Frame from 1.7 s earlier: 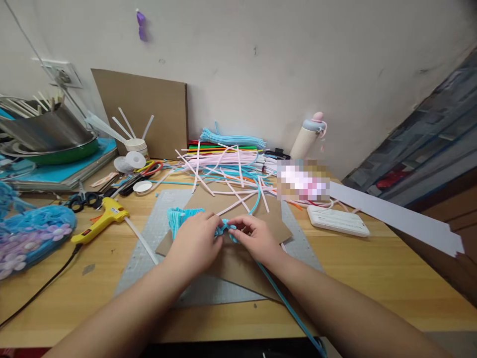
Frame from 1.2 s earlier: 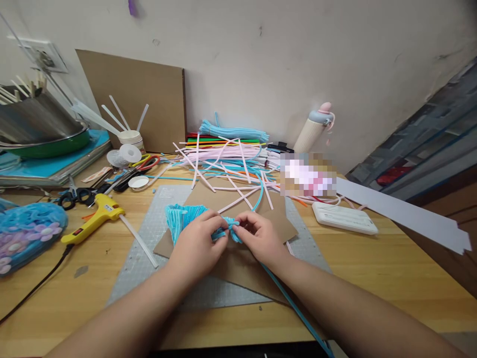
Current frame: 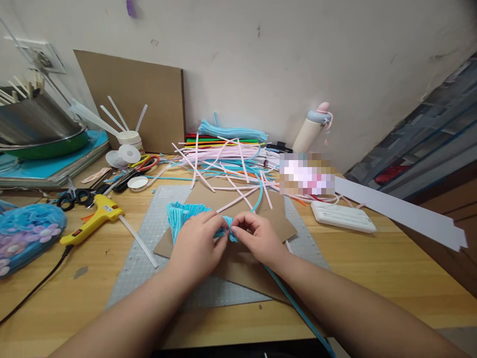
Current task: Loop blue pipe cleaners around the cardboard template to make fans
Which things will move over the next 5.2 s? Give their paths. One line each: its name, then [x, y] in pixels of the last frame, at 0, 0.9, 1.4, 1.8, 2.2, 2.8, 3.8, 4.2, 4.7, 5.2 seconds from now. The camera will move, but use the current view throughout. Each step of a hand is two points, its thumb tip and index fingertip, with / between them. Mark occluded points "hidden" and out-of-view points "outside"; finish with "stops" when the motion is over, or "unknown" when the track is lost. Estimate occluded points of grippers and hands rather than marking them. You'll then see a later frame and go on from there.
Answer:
right hand: [233, 228]/[233, 230] [235, 229]/[230, 224] [232, 231]/[230, 229] [232, 229]/[231, 231] [233, 225]/[234, 228] [235, 225]/[235, 224] [236, 228]/[231, 224] [235, 228]/[227, 224] [234, 227]/[233, 230] [242, 221]/[240, 224]

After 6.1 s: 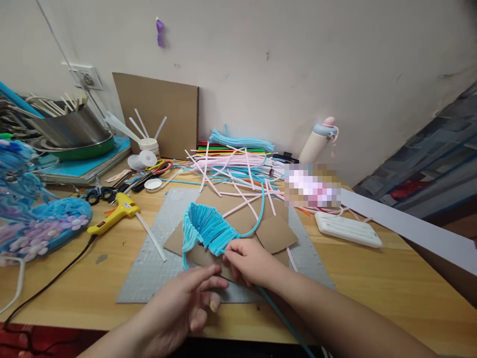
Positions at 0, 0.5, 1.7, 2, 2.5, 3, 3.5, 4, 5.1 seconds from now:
blue pipe cleaner fan: [208, 227] [207, 229] [230, 221] [231, 219] [233, 229] [229, 233] [233, 240] [223, 251] [224, 240]
left hand: [216, 269]/[226, 271] [216, 250]/[219, 256] [219, 261]/[218, 264] [209, 248]/[205, 240] [208, 246]/[212, 245] [214, 249]/[223, 251] [238, 230]/[238, 230] [225, 212]/[223, 213] [227, 232]/[226, 225]
right hand: [227, 254]/[227, 266] [225, 268]/[235, 276] [235, 239]/[225, 247] [239, 237]/[227, 244] [236, 241]/[227, 253] [245, 234]/[246, 236] [254, 224]/[251, 222] [251, 216]/[246, 211] [237, 227]/[232, 227]

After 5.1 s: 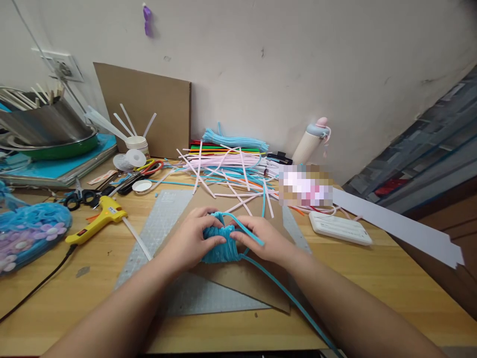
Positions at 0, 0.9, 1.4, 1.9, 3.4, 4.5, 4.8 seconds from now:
blue pipe cleaner fan: [221, 246] [223, 252] [221, 248] [218, 244] [203, 231] [204, 267] [187, 255]
left hand: [224, 238]/[223, 230] [224, 240]/[227, 240] [221, 236]/[224, 229] [212, 216]/[222, 220] [203, 207]/[199, 209] [210, 232]/[209, 216] [198, 216]/[202, 211]
right hand: [235, 233]/[229, 232] [227, 240]/[225, 239] [229, 234]/[226, 225] [233, 230]/[230, 235] [273, 197]/[262, 192] [221, 218]/[215, 221] [242, 222]/[217, 248]

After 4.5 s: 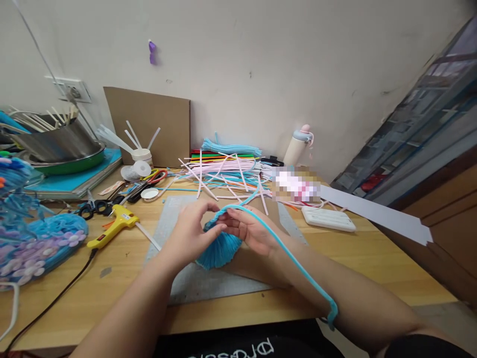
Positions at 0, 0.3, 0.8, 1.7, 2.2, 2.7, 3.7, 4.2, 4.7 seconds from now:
blue pipe cleaner fan: [218, 249] [203, 243] [203, 261] [204, 248] [210, 250] [213, 257] [212, 263] [210, 264] [208, 263]
left hand: [221, 222]/[219, 210] [210, 210]/[212, 207] [216, 221]/[217, 222] [227, 211]/[227, 214] [228, 215]/[228, 218] [230, 218]/[231, 223] [230, 220]/[231, 224] stops
right hand: [229, 209]/[224, 212] [247, 209]/[229, 232] [284, 208]/[280, 205] [241, 217]/[235, 216] [235, 212]/[235, 213] [232, 217]/[231, 217] [236, 221]/[236, 225] [236, 219]/[235, 232] [235, 216]/[234, 228]

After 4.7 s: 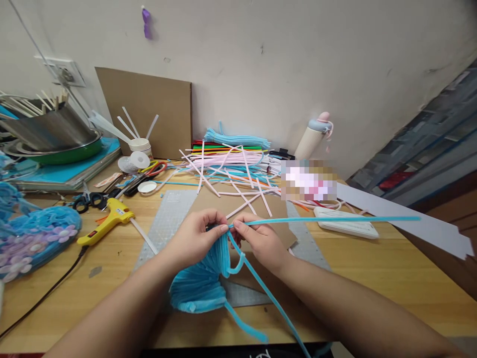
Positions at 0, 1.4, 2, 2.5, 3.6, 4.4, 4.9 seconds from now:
blue pipe cleaner fan: [200, 278] [206, 264] [205, 270] [204, 266] [203, 273] [200, 262] [196, 253]
small cardboard template: [283, 236] [259, 228] [257, 221] [255, 225] [257, 223] hidden hidden
left hand: [230, 227]/[228, 232] [227, 218]/[228, 219] [227, 220]/[226, 220] [225, 215]/[225, 217] [226, 218]/[222, 224] [218, 211]/[213, 216] [212, 206]/[209, 210]
right hand: [236, 222]/[234, 236] [258, 208]/[258, 203] [255, 207]/[258, 203] [253, 211]/[256, 207] [253, 207]/[252, 207] [243, 235]/[254, 245] [242, 218]/[236, 219]

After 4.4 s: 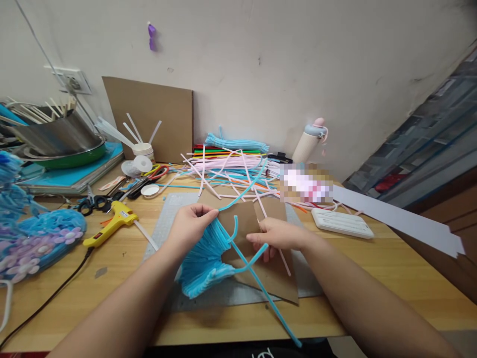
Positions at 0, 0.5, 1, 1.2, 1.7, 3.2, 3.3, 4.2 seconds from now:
blue pipe cleaner fan: [203, 261] [200, 252] [201, 250] [206, 254] [208, 251] [208, 251] [208, 251] [196, 295]
left hand: [220, 211]/[216, 217] [214, 206]/[211, 211] [212, 204]/[209, 209] [215, 205]/[212, 210] [215, 204]/[214, 208] [214, 204]/[212, 209] [213, 204]/[212, 208] [238, 248]/[236, 252]
right hand: [245, 235]/[255, 244] [243, 218]/[237, 219] [236, 232]/[230, 239] [232, 232]/[233, 243] [237, 219]/[248, 236] [233, 228]/[232, 237] [234, 228]/[233, 236] unknown

